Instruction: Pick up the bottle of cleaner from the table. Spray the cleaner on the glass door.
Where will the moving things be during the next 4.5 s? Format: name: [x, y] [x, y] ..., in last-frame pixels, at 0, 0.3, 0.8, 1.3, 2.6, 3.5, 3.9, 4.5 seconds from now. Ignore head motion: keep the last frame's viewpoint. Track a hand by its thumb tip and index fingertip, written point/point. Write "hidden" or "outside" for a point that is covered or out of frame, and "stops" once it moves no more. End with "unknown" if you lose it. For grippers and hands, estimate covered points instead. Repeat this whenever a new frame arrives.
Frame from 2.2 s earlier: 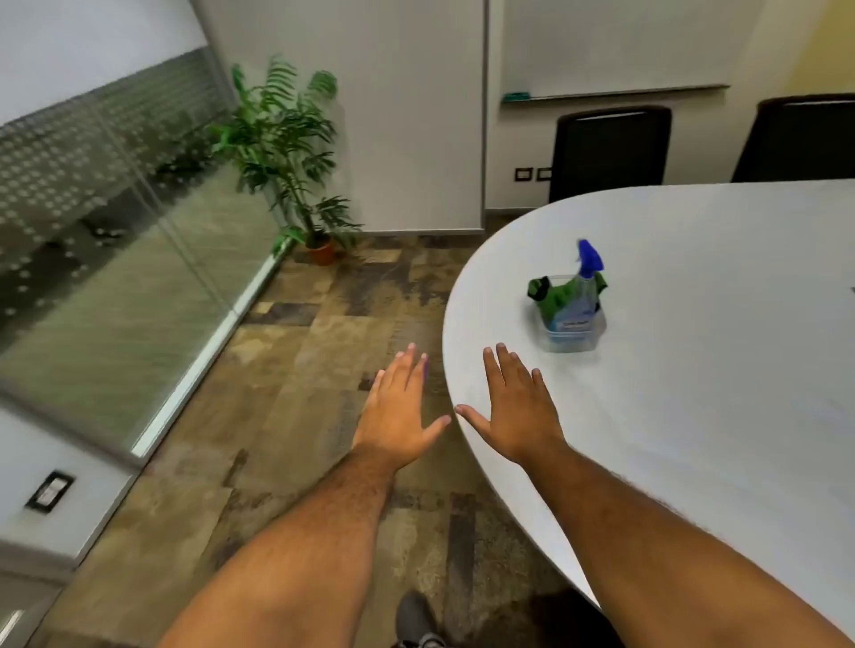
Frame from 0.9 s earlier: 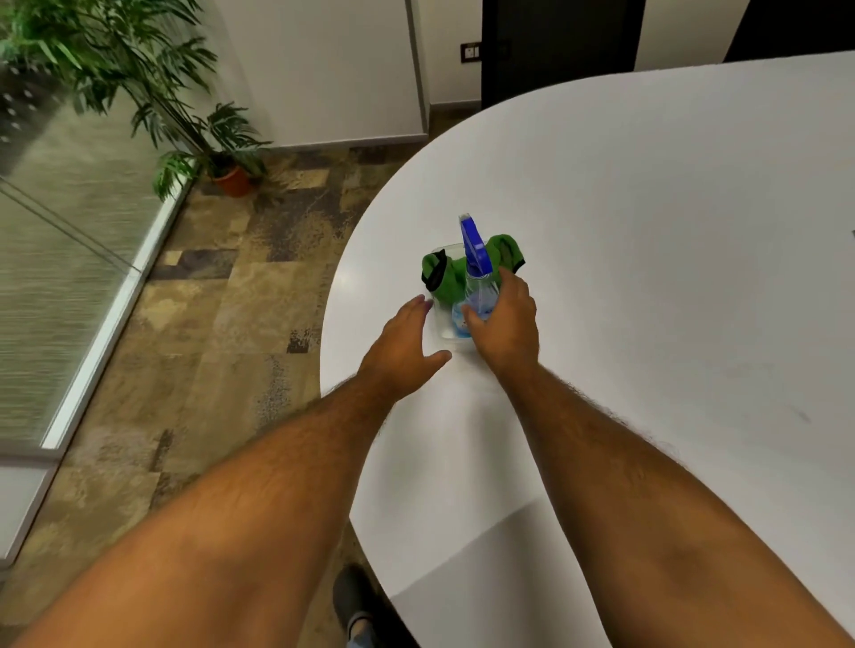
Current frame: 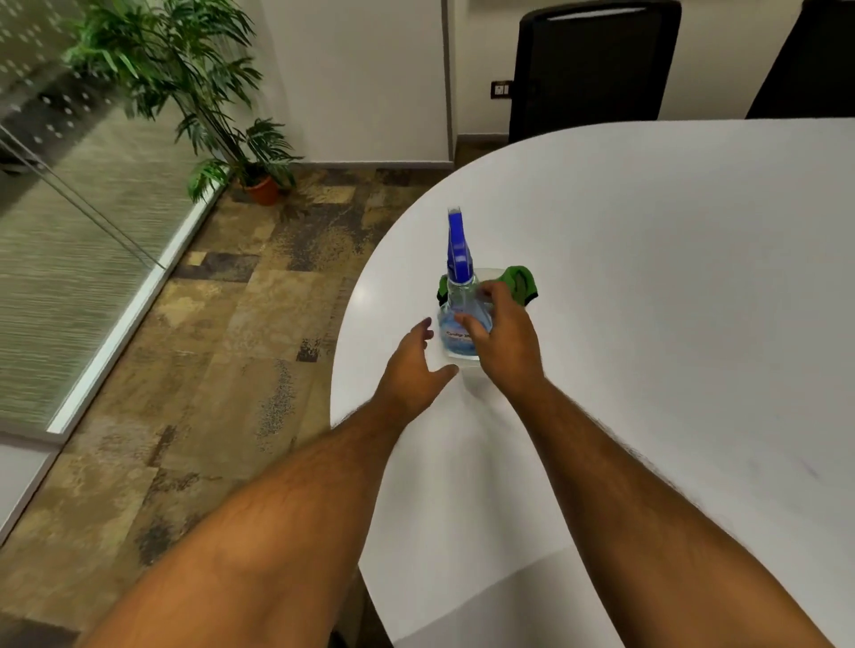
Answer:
spray bottle with blue nozzle: [462, 301] [311, 323] outside hidden hidden hidden hidden hidden
left hand: [459, 366]/[430, 322] [325, 368]/[306, 331] outside unknown
right hand: [455, 312]/[476, 290] [300, 345]/[322, 313] outside unknown

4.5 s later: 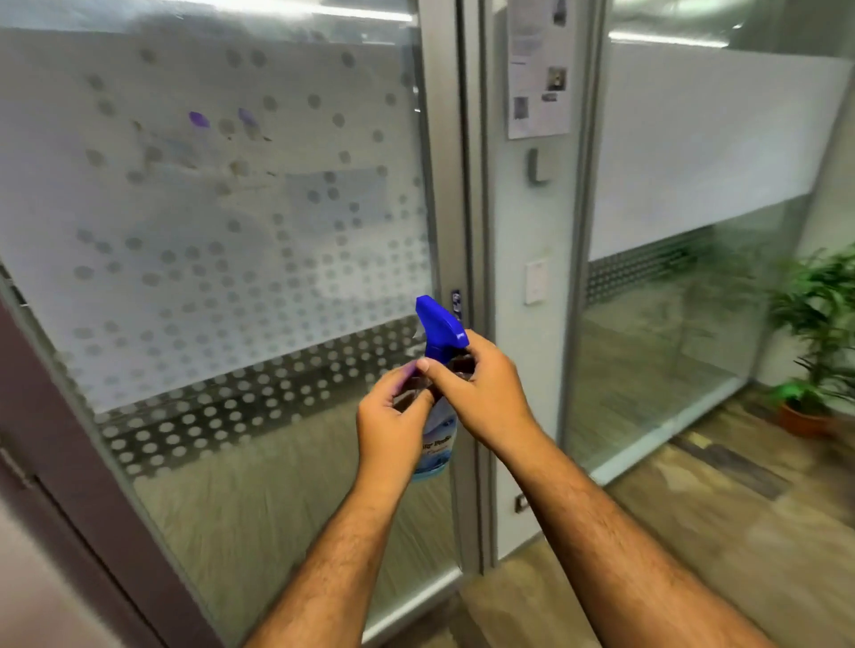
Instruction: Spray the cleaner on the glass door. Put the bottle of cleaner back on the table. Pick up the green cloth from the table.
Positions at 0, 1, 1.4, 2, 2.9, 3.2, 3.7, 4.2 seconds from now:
spray bottle with blue nozzle: [438, 408] outside outside hidden hidden hidden hidden hidden
left hand: [436, 397]/[436, 365] outside outside unknown
right hand: [433, 368]/[441, 353] outside outside unknown

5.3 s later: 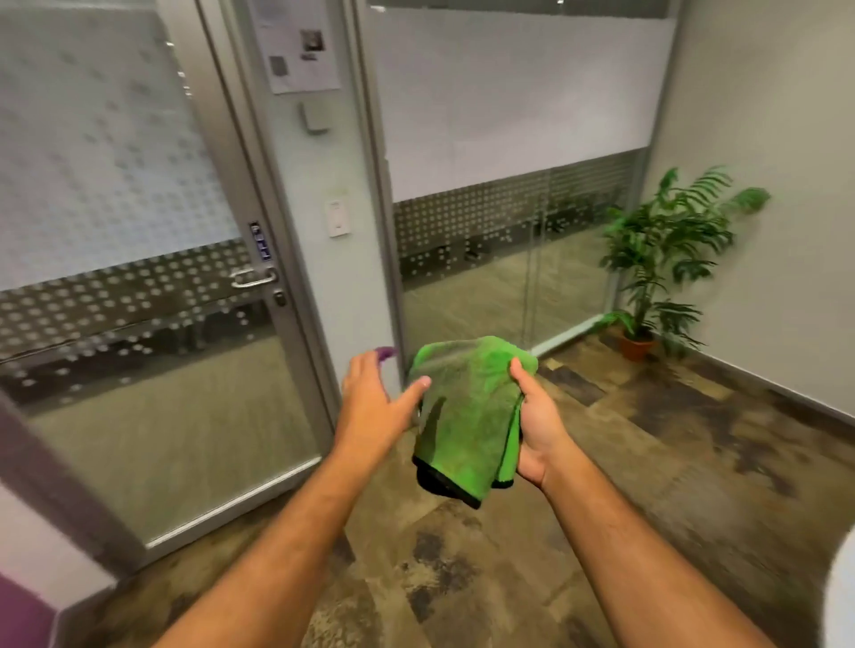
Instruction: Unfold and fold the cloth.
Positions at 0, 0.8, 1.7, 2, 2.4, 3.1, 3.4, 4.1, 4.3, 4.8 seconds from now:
green cloth with black trim: [469, 414] [326, 364] [234, 321] [211, 310] [197, 308] [190, 317] [190, 297] [205, 313] [203, 323] [195, 320]
left hand: [430, 378]/[400, 354] [284, 304]/[278, 312] [112, 313]/[137, 283] [94, 271]/[96, 254] [68, 258]/[79, 251] [78, 288]/[69, 264] [64, 272]/[59, 278] [99, 279]/[112, 285] [149, 288]/[156, 293] [174, 310]/[163, 306]
right hand: [508, 362]/[461, 378] [367, 356]/[361, 355] [313, 278]/[312, 290] [305, 278]/[298, 284] [289, 285]/[287, 294] [279, 291]/[280, 275] [284, 260]/[279, 261] [252, 261]/[261, 258] [213, 282]/[222, 281] [176, 346]/[166, 323]

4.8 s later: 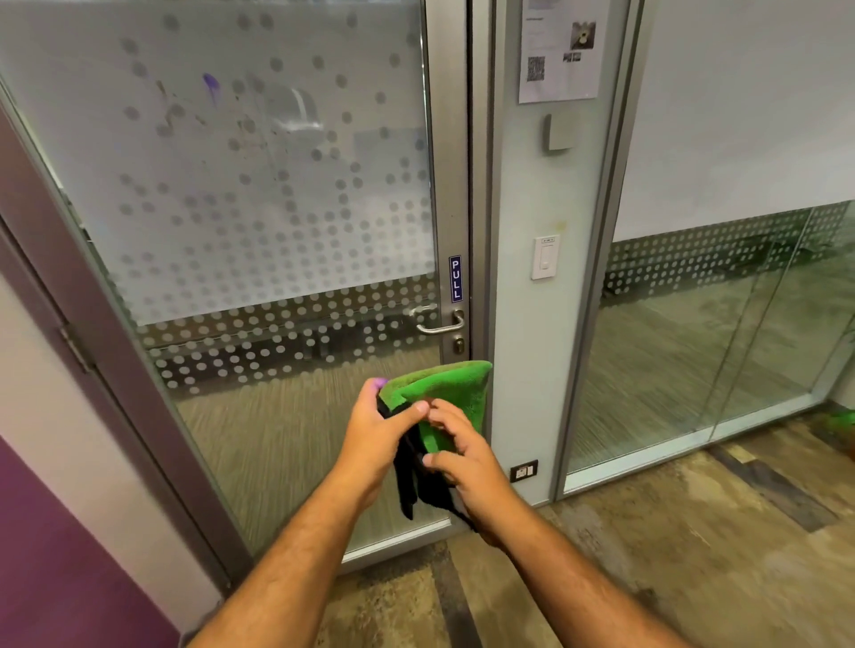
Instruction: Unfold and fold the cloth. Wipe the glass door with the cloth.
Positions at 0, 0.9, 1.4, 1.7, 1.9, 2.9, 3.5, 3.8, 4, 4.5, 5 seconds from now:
green cloth with black trim: [438, 414] [398, 391] [367, 292] [356, 224] [346, 196] [196, 151] [283, 68] [209, 72] [236, 145] [311, 180] [287, 294]
left hand: [426, 404]/[408, 393] [341, 403]/[346, 405] [310, 311]/[302, 295] [253, 234]/[237, 211] [201, 192]/[167, 162] [108, 176]/[73, 132] [143, 208]/[103, 170] [146, 211]/[110, 173] [143, 210]/[104, 172] [168, 238]/[134, 206] [171, 242]/[132, 209]
right hand: [424, 461]/[414, 422] [421, 373]/[399, 365] [370, 283]/[353, 282] [337, 221]/[331, 225] [315, 190]/[305, 215] [181, 211]/[160, 158] [237, 83]/[255, 33] [182, 125]/[166, 60] [223, 185]/[201, 143] [268, 194]/[294, 157] [258, 326]/[262, 286]

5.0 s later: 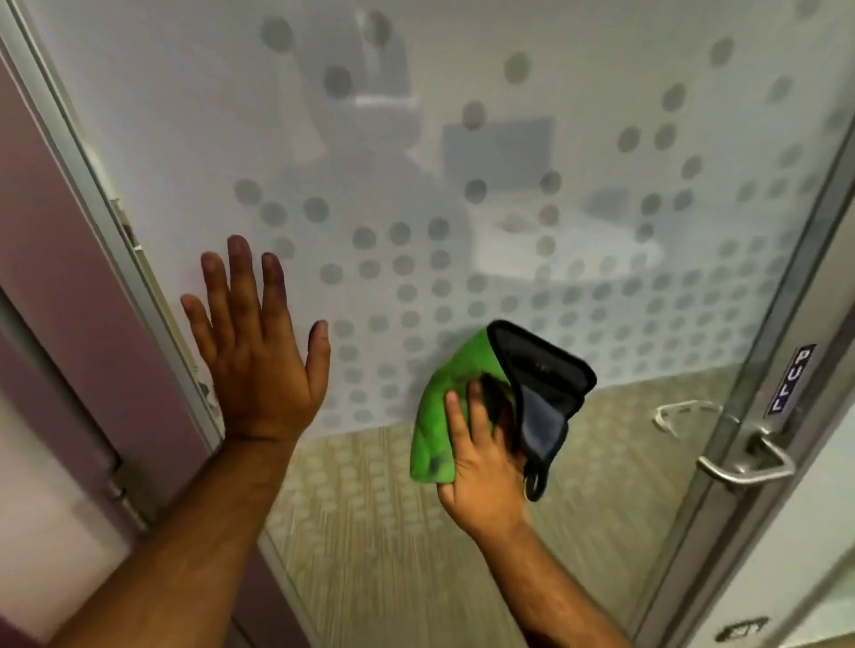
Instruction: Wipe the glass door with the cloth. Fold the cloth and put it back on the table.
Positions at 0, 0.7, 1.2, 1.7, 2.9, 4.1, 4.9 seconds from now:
green cloth with black trim: [497, 404] [425, 458] outside [529, 343] [514, 427] outside hidden
left hand: [316, 315]/[254, 252] [319, 372]/[288, 308] [315, 373]/[288, 311] [313, 376]/[286, 313] [381, 372]/[355, 300] outside unknown
right hand: [437, 455]/[457, 390] [401, 371]/[457, 404] [349, 75]/outside [517, 411]/[482, 332] [458, 485]/[463, 408] outside unknown

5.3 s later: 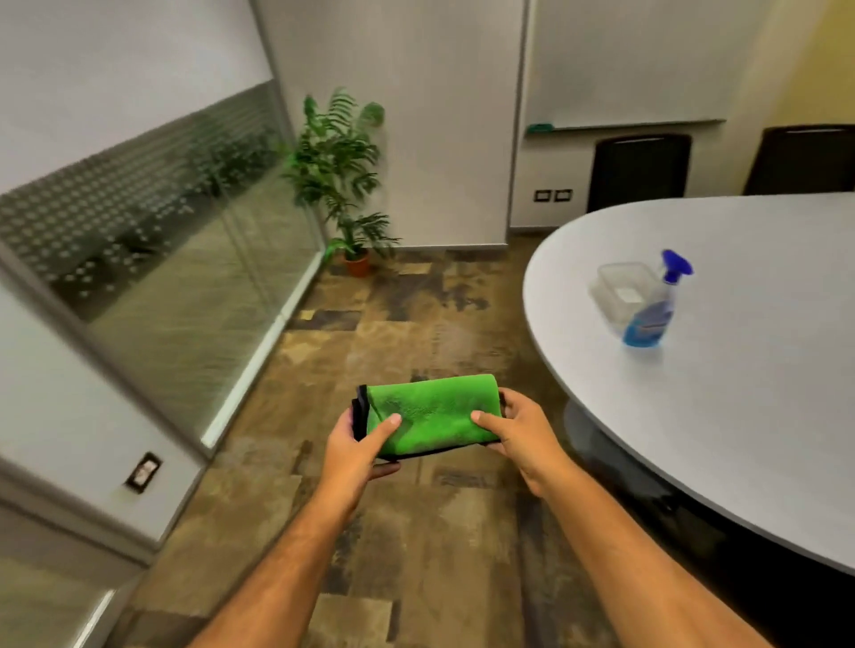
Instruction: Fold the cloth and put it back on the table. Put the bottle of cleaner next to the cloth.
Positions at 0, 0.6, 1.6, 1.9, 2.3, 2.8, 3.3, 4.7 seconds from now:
spray bottle with blue nozzle: [655, 309] [655, 309] [655, 309] [655, 309] [655, 309] [655, 309] [655, 309] [635, 284]
green cloth with black trim: [430, 415] [542, 281] [653, 212] [646, 243] [633, 260] [630, 264] [638, 250] [638, 250]
left hand: [397, 420]/[386, 407] [514, 288]/[508, 276] [614, 241]/[604, 233] [616, 269]/[604, 265] [618, 286]/[598, 279] [617, 285]/[591, 275] [634, 309]/[634, 285] [628, 300]/[622, 283]
right hand: [477, 417]/[477, 398] [582, 293]/[586, 287] [677, 225]/[679, 215] [656, 255]/[669, 247] [640, 277]/[650, 269] [642, 286]/[645, 273] [664, 305]/[661, 282] [650, 284]/[647, 276]

